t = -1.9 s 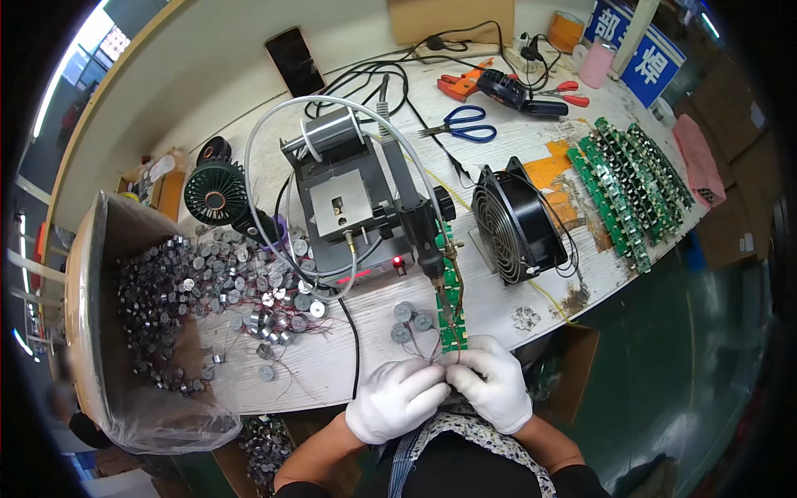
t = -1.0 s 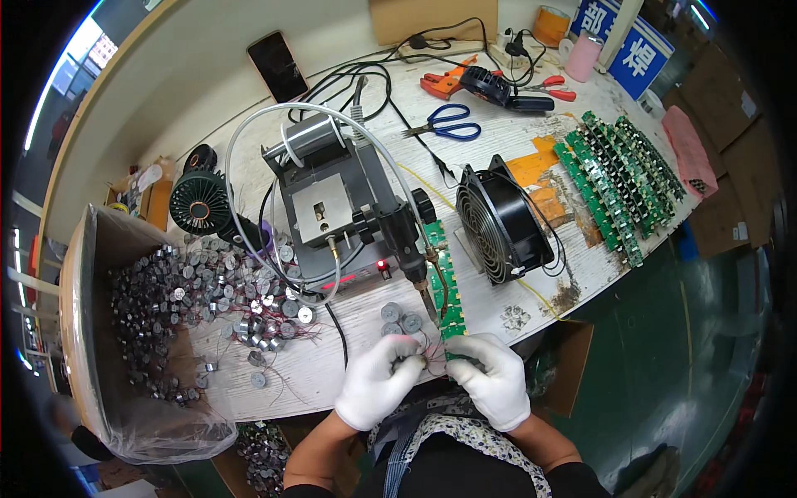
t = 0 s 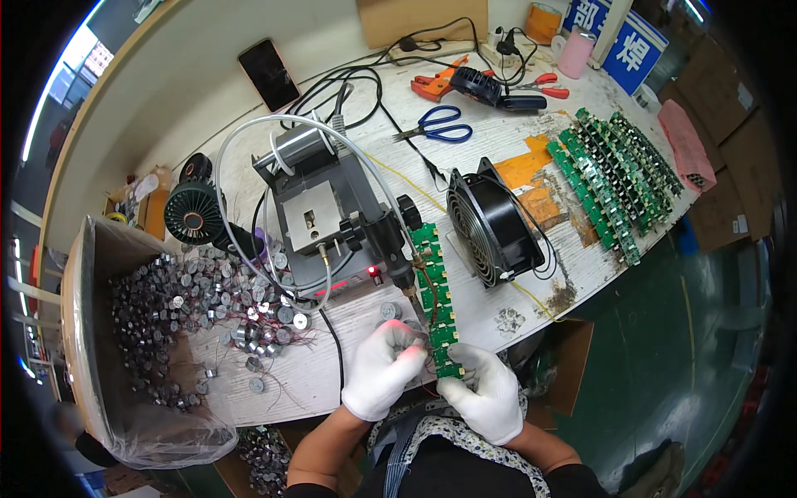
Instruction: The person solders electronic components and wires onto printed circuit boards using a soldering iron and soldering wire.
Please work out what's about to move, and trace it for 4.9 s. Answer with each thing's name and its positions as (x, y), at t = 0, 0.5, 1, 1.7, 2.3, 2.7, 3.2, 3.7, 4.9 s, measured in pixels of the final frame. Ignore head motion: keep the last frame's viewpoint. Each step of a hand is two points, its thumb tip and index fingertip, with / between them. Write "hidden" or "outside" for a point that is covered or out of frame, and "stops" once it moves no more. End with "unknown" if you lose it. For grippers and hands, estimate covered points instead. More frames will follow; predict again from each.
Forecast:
long green circuit board strip: (437, 301) (432, 292) (436, 290) (433, 300) (433, 297) (435, 297) (434, 302) (432, 305) (425, 326)
right hand: (442, 383)/(451, 350) (438, 374)/(447, 343) (441, 373)/(450, 345) (440, 376)/(447, 349) (444, 375)/(449, 348) (443, 378)/(450, 349) (440, 377)/(447, 349) (445, 380)/(450, 342) (439, 370)/(451, 319)

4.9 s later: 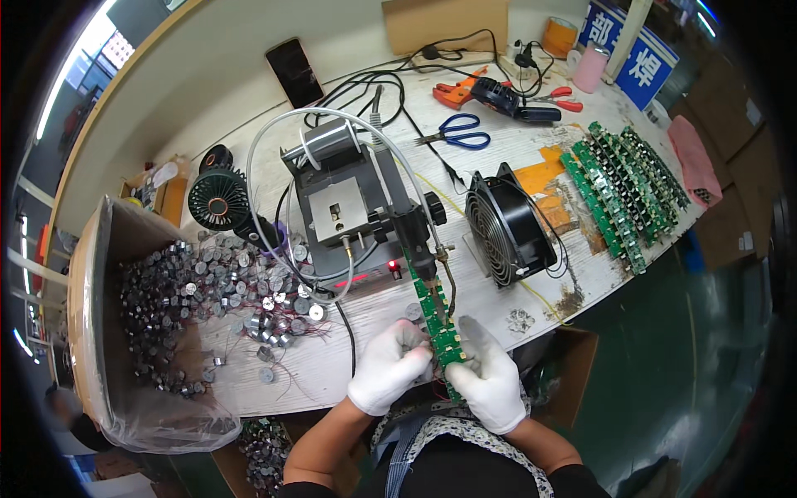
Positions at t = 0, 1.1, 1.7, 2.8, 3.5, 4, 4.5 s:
long green circuit board strip: (438, 324) (459, 316) (455, 320) (451, 324) stops
small round silver component with wires: hidden hidden (328, 335) (346, 340) hidden hidden hidden
left hand: (428, 350)/(424, 350) (285, 331)/(280, 326) (330, 347)/(327, 336) (338, 343)/(337, 335) (434, 360)/(427, 355) (433, 359)/(426, 351) (430, 345)/(428, 345)
right hand: (450, 366)/(464, 318) (464, 360)/(475, 322) (464, 361)/(472, 324) (459, 364)/(465, 328) (460, 375)/(459, 346) (456, 378)/(452, 356) (457, 385)/(461, 353)

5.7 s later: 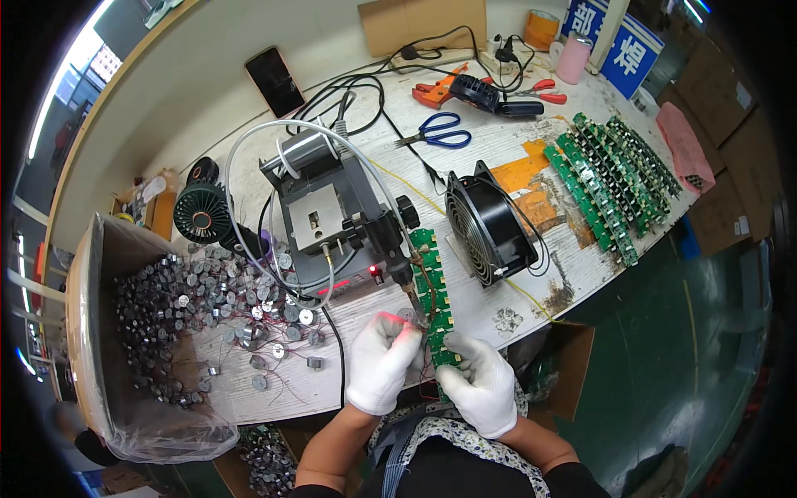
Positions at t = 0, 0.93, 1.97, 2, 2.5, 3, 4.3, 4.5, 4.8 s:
long green circuit board strip: (435, 311) (433, 314) (434, 318) (434, 317) (435, 318) (437, 318) (442, 334) (438, 336) (431, 335)
small round silver component with wires: (315, 364) (315, 364) (315, 364) (315, 364) (315, 364) (315, 364) (315, 364) (317, 364) (355, 370)
left hand: (414, 327)/(410, 332) (413, 328)/(408, 334) (416, 332)/(411, 337) (416, 332)/(411, 337) (415, 331)/(411, 336) (419, 333)/(409, 336) (314, 357)/(301, 356) (330, 365)/(312, 354) (362, 373)/(350, 355)
right hand: (441, 370)/(448, 340) (440, 367)/(442, 340) (440, 372)/(445, 344) (440, 372)/(445, 345) (440, 375)/(446, 347) (443, 375)/(450, 349) (447, 365)/(455, 320) (446, 368)/(442, 347) (435, 378)/(431, 365)

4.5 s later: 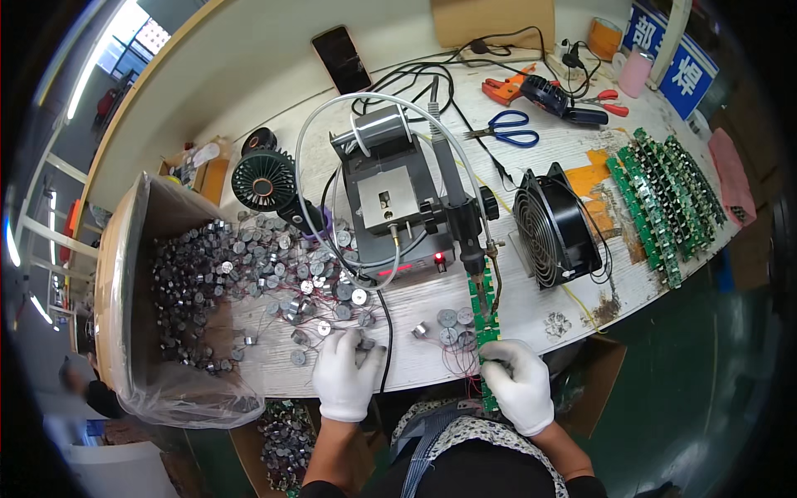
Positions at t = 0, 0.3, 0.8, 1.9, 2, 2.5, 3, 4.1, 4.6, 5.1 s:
small round silver component with wires: (366, 345) (407, 355) hidden (431, 328) (430, 328) hidden hidden hidden hidden hidden
left hand: (373, 348)/(357, 335) (406, 359)/(399, 339) (427, 381)/(440, 372) (470, 355)/(467, 346) (467, 355)/(465, 348) (467, 350)/(466, 343) (461, 342)/(458, 334) (467, 322)/(465, 326) stops
right hand: (490, 364)/(489, 342) (479, 372)/(477, 360) (479, 372)/(478, 360) (498, 361)/(498, 336) (498, 361)/(496, 336) unknown

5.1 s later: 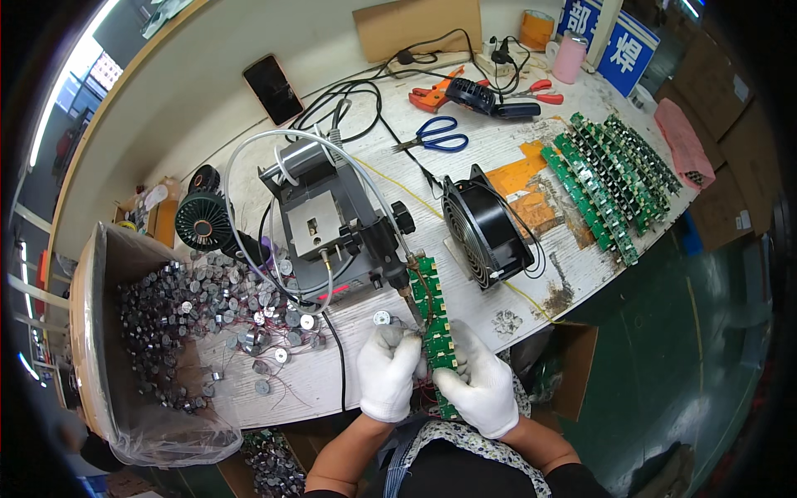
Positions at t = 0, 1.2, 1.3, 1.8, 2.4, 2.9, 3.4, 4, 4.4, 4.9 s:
long green circuit board strip: (437, 335) (439, 342) (439, 342) (439, 340) (439, 345) (438, 346) (437, 349) (446, 354) (440, 357) (435, 359)
left hand: (413, 334)/(414, 340) (415, 338)/(412, 341) (416, 337)/(413, 341) (416, 336)/(413, 340) (415, 342)/(412, 345) (415, 340)/(414, 345) (417, 345)/(415, 348) (320, 349)/(312, 346) (333, 347)/(325, 339) (387, 353)/(385, 347)
right hand: (438, 373)/(453, 323) (441, 378)/(448, 329) (442, 377)/(450, 328) (443, 376)/(452, 326) (442, 380)/(451, 330) (442, 378)/(449, 326) (450, 373)/(456, 335) (448, 366)/(455, 321) (443, 369)/(447, 332) (442, 373)/(440, 344)

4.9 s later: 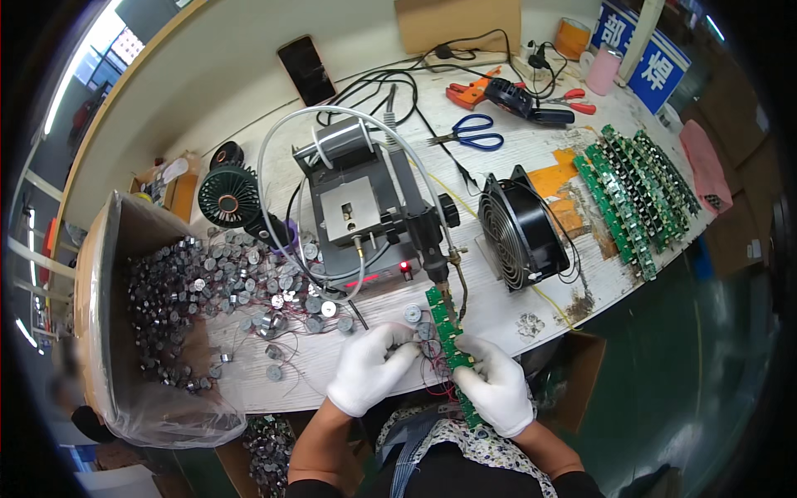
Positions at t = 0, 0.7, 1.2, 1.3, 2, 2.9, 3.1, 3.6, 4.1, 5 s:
left hand: (409, 347)/(406, 340) (410, 348)/(408, 343) (439, 351)/(430, 351) (438, 349)/(430, 349) (435, 342)/(431, 340) (441, 334)/(437, 327) (439, 334)/(436, 327) (439, 337)/(432, 332) (442, 336)/(437, 336) (410, 335)/(408, 331)
right hand: (461, 371)/(461, 342) (460, 374)/(459, 342) (463, 371)/(462, 343) (464, 371)/(462, 344) (461, 378)/(468, 337) (464, 370)/(476, 330) (462, 370)/(473, 329) (463, 373)/(474, 333) (463, 376)/(477, 339) (465, 373)/(473, 331)

